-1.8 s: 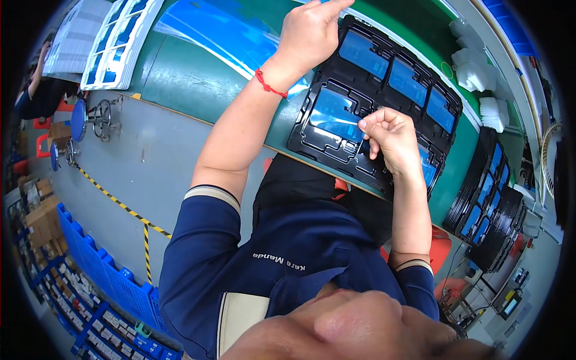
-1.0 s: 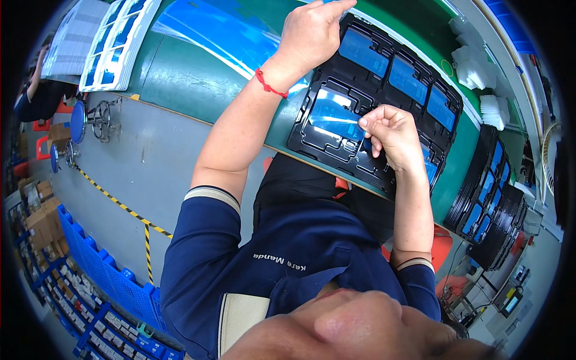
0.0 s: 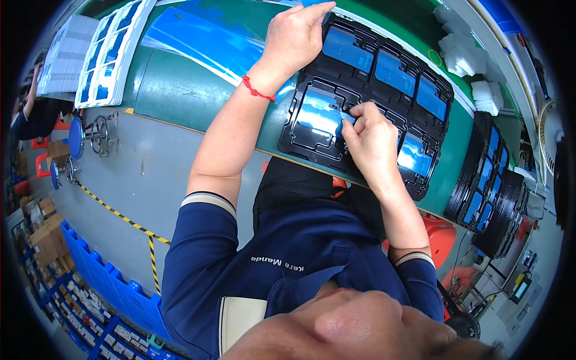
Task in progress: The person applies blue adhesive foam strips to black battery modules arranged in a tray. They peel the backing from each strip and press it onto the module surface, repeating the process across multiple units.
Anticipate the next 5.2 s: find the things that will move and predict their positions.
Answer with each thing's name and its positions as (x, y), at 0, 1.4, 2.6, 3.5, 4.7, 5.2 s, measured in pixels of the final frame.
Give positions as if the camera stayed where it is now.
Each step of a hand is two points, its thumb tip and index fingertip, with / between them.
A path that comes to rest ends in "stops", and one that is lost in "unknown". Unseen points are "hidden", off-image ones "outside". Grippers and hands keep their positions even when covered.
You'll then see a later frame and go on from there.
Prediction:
long blue film strip with clear backing: (315, 4) (346, 22) (355, 24) (352, 21) (347, 19) (347, 18)
left hand: (321, 11)/outside (342, 49)/(356, 45) (346, 54)/(359, 48) (349, 50)/(358, 45) stops
right hand: (348, 124)/(356, 115) (347, 128)/(347, 123) (348, 126)/(350, 120) (349, 113)/(353, 116) (346, 115)/(349, 117) (345, 117)/(349, 119)

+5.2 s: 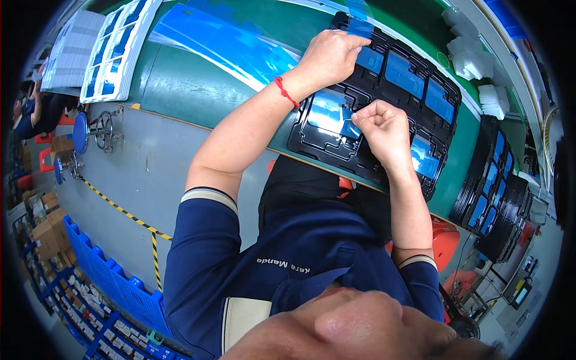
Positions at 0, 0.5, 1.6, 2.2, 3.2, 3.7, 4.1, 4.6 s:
black tray of blue-covered battery modules: (378, 98) (378, 98) (384, 106) (396, 105) (483, 178) (487, 180) (516, 205) (516, 205)
rectangular blue adhesive film piece: (333, 112) (333, 113) (331, 115) (324, 103) (469, 205) (473, 206) (477, 209) (483, 215)
long blue film strip with clear backing: (358, 19) (359, 19) (349, 8) outside outside outside outside outside
left hand: (360, 47)/(368, 43) (360, 47)/(367, 42) (354, 46)/(363, 40) (322, 14)/(329, 6) (305, 9)/(309, 0) (303, 9)/(307, 0) (283, 8)/(286, 1) (291, 11)/(294, 5)
right hand: (354, 117)/(358, 120) (362, 117)/(371, 103) (444, 130)/(452, 134) (462, 140)/(465, 129) (474, 225)/(474, 226) (482, 227)/(482, 242) unknown

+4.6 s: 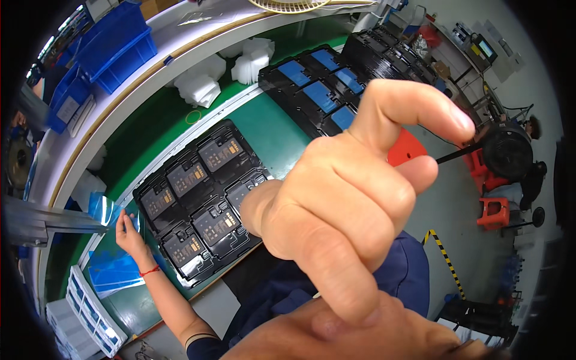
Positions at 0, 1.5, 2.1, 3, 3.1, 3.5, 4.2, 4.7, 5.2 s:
long blue film strip with clear backing: (106, 211) (108, 206) (106, 211) (113, 207) (116, 209) (148, 165) (163, 169) stops
left hand: (125, 216)/(123, 209) (125, 213)/(123, 207) (123, 217)/(121, 211) (126, 213)/(105, 207) (125, 212)/(105, 204) (160, 176)/(136, 159) (173, 184)/(166, 171) (175, 183)/(175, 185) (174, 180)/(174, 182)
right hand: (451, 181)/(485, 140) (449, 182)/(486, 142) (440, 179)/(479, 135) (195, 175)/(179, 146) (191, 179)/(174, 149) (186, 157)/(177, 137) (197, 125)/(195, 114) (179, 174)/(175, 166) (179, 58)/(174, 49)

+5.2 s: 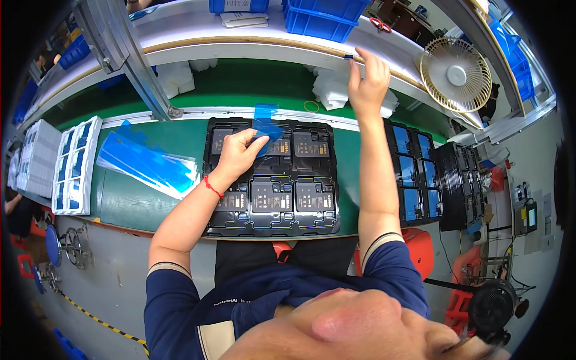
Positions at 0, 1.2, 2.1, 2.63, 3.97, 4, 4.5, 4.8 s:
long blue film strip with clear backing: (265, 123) (263, 121) (262, 121) (275, 131) (266, 123) (267, 123) (268, 122) (267, 128)
small dark blue tape piece: (348, 57) (347, 58) (349, 69) (275, 134) (273, 136) stops
left hand: (266, 138)/(263, 140) (267, 138)/(264, 133) (268, 138)/(267, 131) (270, 138)/(276, 135) (270, 143)/(272, 136) (271, 144)/(273, 136) (269, 139)/(271, 131) (265, 137)/(268, 130)
right hand: (352, 62)/(355, 54) (352, 60)/(353, 56) (352, 70)/(356, 70) (287, 134)/(284, 131) (278, 137)/(282, 134) (278, 137)/(282, 134) (276, 139)/(280, 138) (274, 141)/(277, 137)

